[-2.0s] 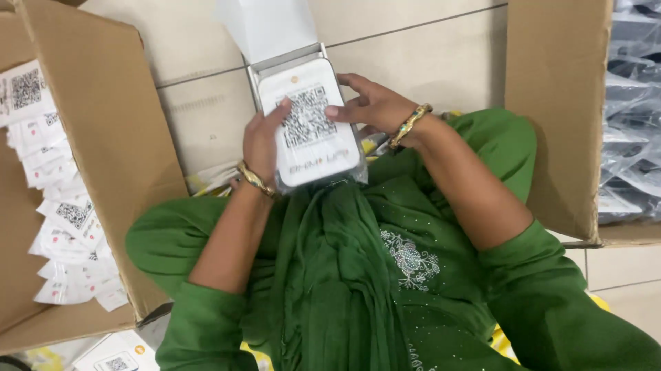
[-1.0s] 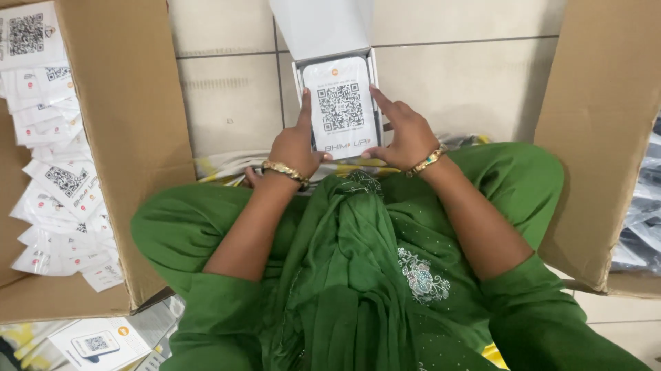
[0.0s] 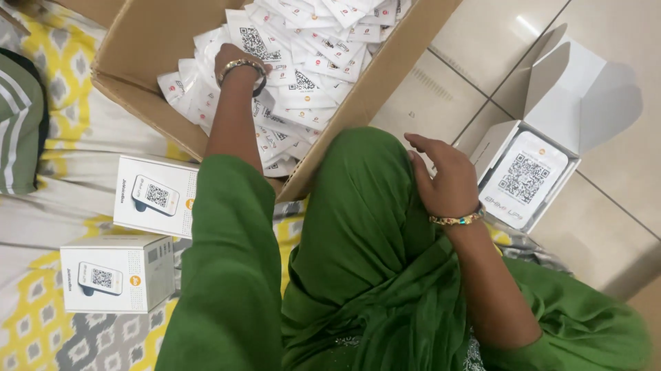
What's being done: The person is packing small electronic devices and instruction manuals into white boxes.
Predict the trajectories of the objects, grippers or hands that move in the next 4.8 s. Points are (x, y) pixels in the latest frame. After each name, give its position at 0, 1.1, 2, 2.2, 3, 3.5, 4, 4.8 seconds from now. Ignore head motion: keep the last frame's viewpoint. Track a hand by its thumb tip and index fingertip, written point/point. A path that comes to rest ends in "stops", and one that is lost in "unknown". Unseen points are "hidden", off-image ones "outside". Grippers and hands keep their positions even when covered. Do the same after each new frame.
white Jio product box: (527, 165) (527, 165) (535, 162) (528, 164) (592, 191) (531, 171) (524, 165) (538, 147)
QR code manual packet: (258, 43) (598, 173) (540, 177) (550, 182) (559, 203) hidden hidden hidden
left hand: (266, 63)/(227, 59) (535, 142)/(532, 136) (503, 181)/(516, 156) (505, 195)/(528, 162) (521, 189)/(579, 135) (488, 165)/(521, 138) (472, 192)/(453, 167) (475, 180)/(507, 122)
right hand: (412, 155)/(409, 136) (639, 213)/(639, 192) (615, 143)/(601, 142) (634, 132)/(602, 128) (587, 215)/(643, 173) (553, 211)/(561, 178) (523, 223)/(528, 200) (517, 193)/(545, 162)

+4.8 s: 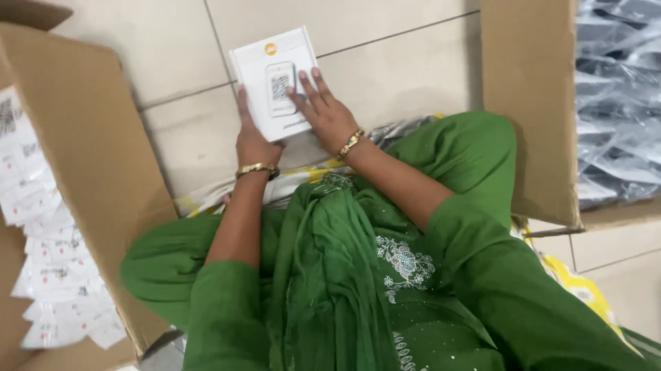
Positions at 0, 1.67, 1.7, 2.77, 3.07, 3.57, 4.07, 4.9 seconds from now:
white Jio product box: hidden hidden hidden outside outside outside outside (340, 77)
left hand: (283, 145)/(239, 91) (298, 123)/(286, 93) (299, 122)/(287, 93) (208, 343)/outside (218, 350)/(216, 352) (198, 353)/(220, 329) outside (345, 158)/(336, 147)

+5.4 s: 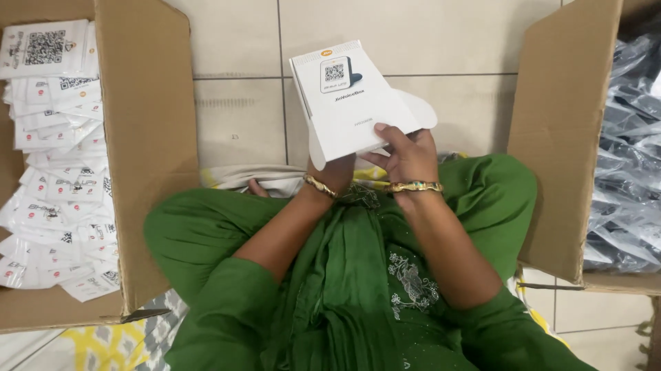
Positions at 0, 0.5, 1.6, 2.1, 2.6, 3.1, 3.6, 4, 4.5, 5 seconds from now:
white Jio product box: (346, 101) (335, 83) (357, 92) (355, 102) (355, 102) (355, 102) (355, 102) (355, 102) (353, 93) (354, 92)
bagged QR speaker device: hidden hidden hidden hidden hidden (376, 160) (334, 120) (343, 116) (355, 104) (355, 98)
left hand: (353, 155)/(356, 136) (348, 164)/(343, 134) (351, 164)/(342, 137) (527, 209)/(529, 193) (608, 151)/outside (406, 119)/(412, 122) (326, 129)/(304, 93) (327, 149)/(302, 87) (327, 156)/(317, 103) (37, 186)/(7, 192)
right hand: (385, 126)/(392, 110) (340, 39)/(336, 20) (375, 127)/(369, 111) unknown

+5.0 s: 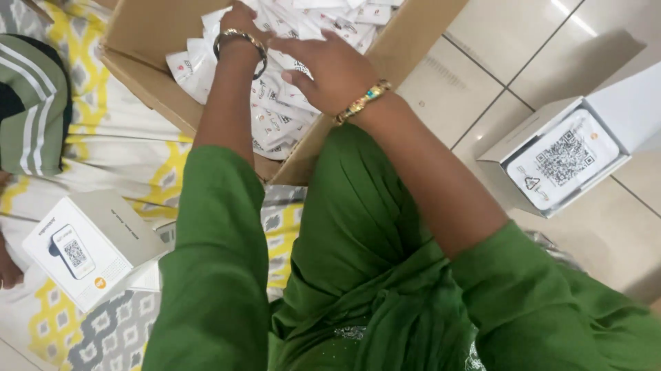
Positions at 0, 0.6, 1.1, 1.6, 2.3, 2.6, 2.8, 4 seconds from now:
white Jio product box: (558, 153) (558, 153) (558, 153) (558, 153) (573, 165) (590, 179) (588, 179) (550, 172)
QR code manual packet: hidden hidden (544, 74) (611, 176) (616, 180) (624, 190) (624, 190) hidden
left hand: (278, 34)/(256, 22) (258, 61)/(240, 53) (439, 102)/(437, 89) (540, 187)/(563, 158) (558, 204)/(582, 181) (558, 190)/(542, 170) (587, 182)/(627, 113) (532, 195)/(575, 153)
right hand: (296, 87)/(284, 56) (308, 104)/(305, 71) (543, 158)/(547, 131) (580, 199)/(624, 195) outside outside outside (607, 214)/(627, 196)

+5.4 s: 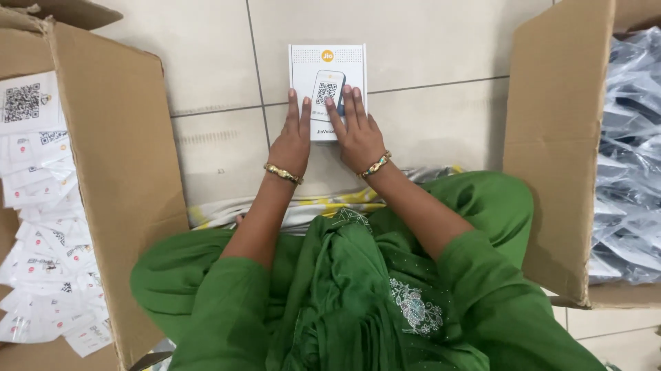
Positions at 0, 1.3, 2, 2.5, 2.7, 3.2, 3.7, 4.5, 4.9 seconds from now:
white Jio product box: hidden hidden outside outside outside (189, 352) (388, 106) (392, 118) (383, 110)
left hand: (298, 133)/(304, 100) (304, 141)/(292, 107) (295, 144)/(279, 123) outside outside outside (335, 136)/(313, 109) (403, 179)/(402, 162) (396, 188)/(394, 154)

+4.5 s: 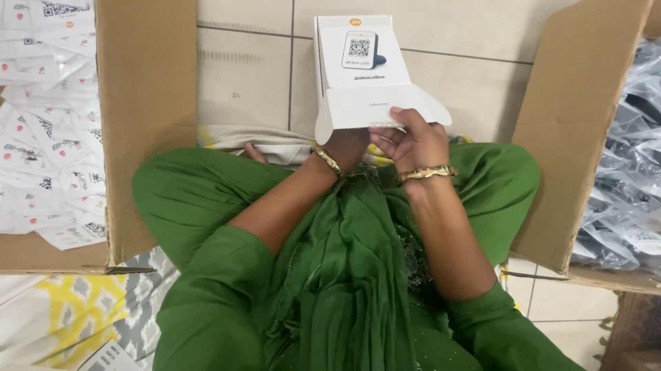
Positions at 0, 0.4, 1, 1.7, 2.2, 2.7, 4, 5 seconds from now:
white Jio product box: (364, 72) (358, 67) (366, 76) (372, 78) (372, 78) (372, 78) (372, 78) (386, 61)
bagged QR speaker device: hidden hidden hidden hidden (626, 213) (510, 288) (363, 90) (378, 71)
left hand: (369, 144)/(371, 128) (360, 149)/(363, 116) (365, 169)/(359, 132) (560, 229)/(577, 208) (559, 238)/(578, 209) (579, 257)/(574, 206) (351, 91)/(327, 25) (341, 116)/(344, 51)

